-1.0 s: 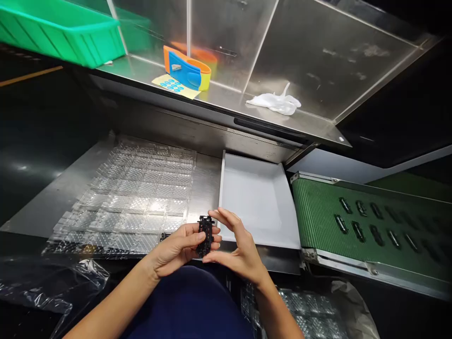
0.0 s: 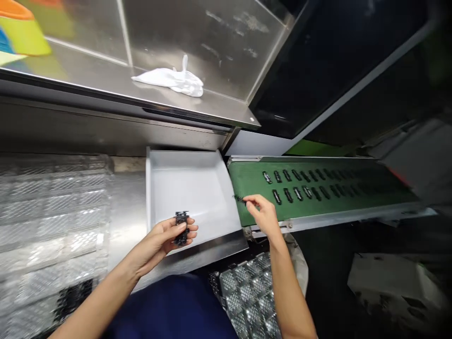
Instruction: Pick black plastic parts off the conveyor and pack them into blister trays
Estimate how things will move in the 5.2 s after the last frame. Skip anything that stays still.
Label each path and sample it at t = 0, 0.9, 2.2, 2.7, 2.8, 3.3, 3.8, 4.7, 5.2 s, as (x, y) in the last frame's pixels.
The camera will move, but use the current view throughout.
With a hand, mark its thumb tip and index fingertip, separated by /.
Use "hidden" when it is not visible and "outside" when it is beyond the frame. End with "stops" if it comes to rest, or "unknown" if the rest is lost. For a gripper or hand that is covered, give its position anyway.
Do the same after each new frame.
stack of black plastic parts: (182, 228) (117, 280) (199, 229) (151, 261) (138, 266) (128, 266) (164, 252) (168, 224) (120, 263)
left hand: (189, 226)/(194, 224) (125, 275)/(142, 268) (208, 224)/(210, 222) (159, 259)/(168, 255) (146, 260)/(156, 255) (139, 263)/(147, 255) (170, 249)/(180, 241) (180, 221)/(183, 213) (128, 259)/(139, 249)
right hand: (248, 204)/(242, 204) (117, 319)/(128, 234) (274, 196)/(270, 193) (163, 257)/(151, 247) (151, 262)/(143, 243) (134, 296)/(136, 254) (165, 282)/(175, 234) (235, 188)/(234, 183) (131, 292)/(132, 255)

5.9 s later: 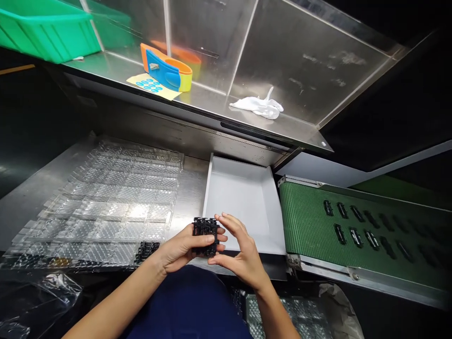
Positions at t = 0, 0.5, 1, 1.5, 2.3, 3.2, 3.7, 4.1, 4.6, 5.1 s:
stack of black plastic parts: (205, 236) (241, 233) (228, 225) (188, 244) (152, 248) (159, 252) (144, 247) (145, 246) (142, 240) (152, 235)
left hand: (217, 237)/(220, 230) (255, 236)/(252, 229) (239, 226)/(238, 218) (196, 245)/(204, 232) (165, 255)/(174, 241) (166, 261)/(169, 262) (155, 248)/(162, 221) (145, 253)/(147, 235) (128, 252)/(132, 235) (148, 243)/(149, 229)
right hand: (207, 266)/(218, 219) (337, 197)/(339, 197) (247, 230)/(241, 221) (195, 268)/(200, 230) (165, 274)/(170, 232) (152, 256)/(157, 249) (157, 245)/(158, 243) (152, 242)/(146, 242) (154, 238)/(151, 227) (149, 250)/(155, 230)

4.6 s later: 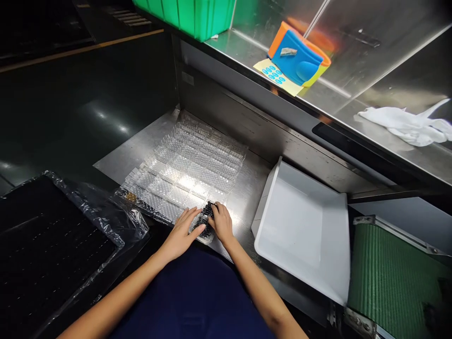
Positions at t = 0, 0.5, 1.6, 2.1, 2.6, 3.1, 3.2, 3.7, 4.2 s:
stack of black plastic parts: (206, 216) (209, 213) (207, 210) (210, 206) stops
stack of black plastic parts: hidden hidden hidden hidden (435, 307) (384, 281) (375, 275) (321, 241) (300, 261)
left hand: (203, 225)/(202, 209) (207, 219)/(207, 207) (216, 208)/(214, 195) unknown
right hand: (211, 216)/(210, 206) (205, 225)/(212, 210) (210, 209)/(212, 208) (252, 239)/(253, 235) (432, 309)/(435, 307) outside outside (332, 257)/(326, 243) (297, 288)/(310, 259)

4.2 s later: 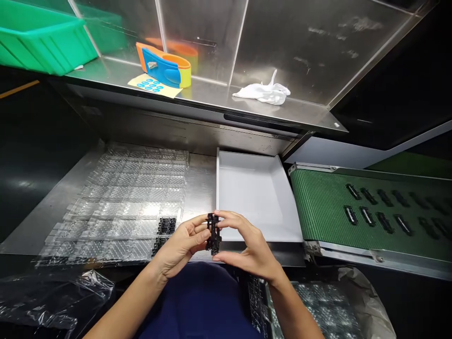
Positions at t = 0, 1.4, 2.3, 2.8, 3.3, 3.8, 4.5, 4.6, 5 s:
stack of black plastic parts: (213, 234) (268, 224) (221, 243) (237, 250) (257, 250) (259, 246) (256, 240) (256, 238) (262, 222)
left hand: (213, 231)/(218, 215) (278, 226)/(277, 223) (216, 229)/(230, 230) (234, 237)/(245, 238) (266, 256)/(267, 244) (268, 252)/(269, 244) (262, 243)/(266, 240) (263, 240)/(266, 237) (275, 226)/(272, 221)
right hand: (213, 257)/(215, 228) (314, 226)/(307, 226) (220, 261)/(222, 225) (233, 271)/(240, 230) (252, 277)/(260, 231) (252, 268)/(261, 229) (251, 267)/(259, 220) (250, 262)/(258, 219) (255, 246)/(266, 207)

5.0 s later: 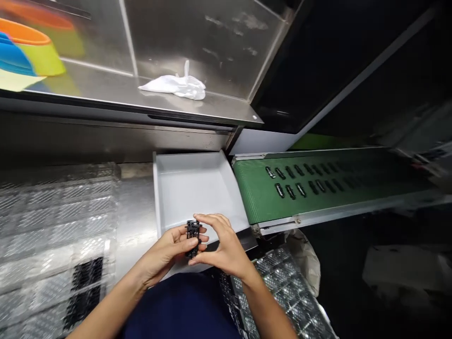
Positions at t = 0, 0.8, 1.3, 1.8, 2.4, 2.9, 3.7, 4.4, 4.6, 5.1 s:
stack of black plastic parts: (193, 238) (207, 213) (204, 212) (205, 218) (207, 231) (203, 239) (200, 215) (160, 250) (138, 268) (149, 268)
left hand: (202, 240)/(206, 232) (211, 212)/(218, 212) (208, 212)/(215, 210) (207, 217)/(216, 214) (211, 237)/(218, 230) (197, 239)/(215, 237) (203, 213)/(209, 209) (160, 250)/(172, 237) (139, 268)/(157, 249) (155, 267)/(171, 250)
right hand: (188, 268)/(195, 219) (203, 234)/(206, 196) (201, 233)/(203, 195) (202, 239)/(209, 195) (204, 255)/(212, 206) (200, 278)/(222, 201) (263, 164)/(263, 163) (163, 281)/(164, 252) (136, 310)/(146, 245) (146, 303)/(153, 242)

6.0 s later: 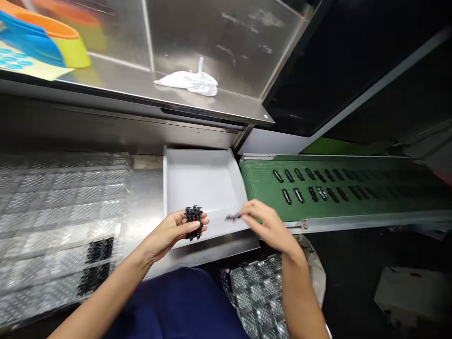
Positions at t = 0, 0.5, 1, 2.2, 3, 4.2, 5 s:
stack of black plastic parts: (194, 222) (146, 250) (128, 259) (192, 227) (127, 255) (199, 229) (151, 240)
left hand: (202, 223)/(205, 217) (149, 245)/(159, 242) (132, 256)/(149, 246) (204, 227)/(207, 221) (135, 249)/(147, 243) (209, 228)/(212, 222) (161, 238)/(172, 231)
right hand: (244, 213)/(239, 215) (145, 261)/(146, 232) (136, 286)/(139, 219) (261, 201)/(256, 201) (125, 284)/(130, 237) (244, 203)/(248, 194) (170, 231)/(164, 222)

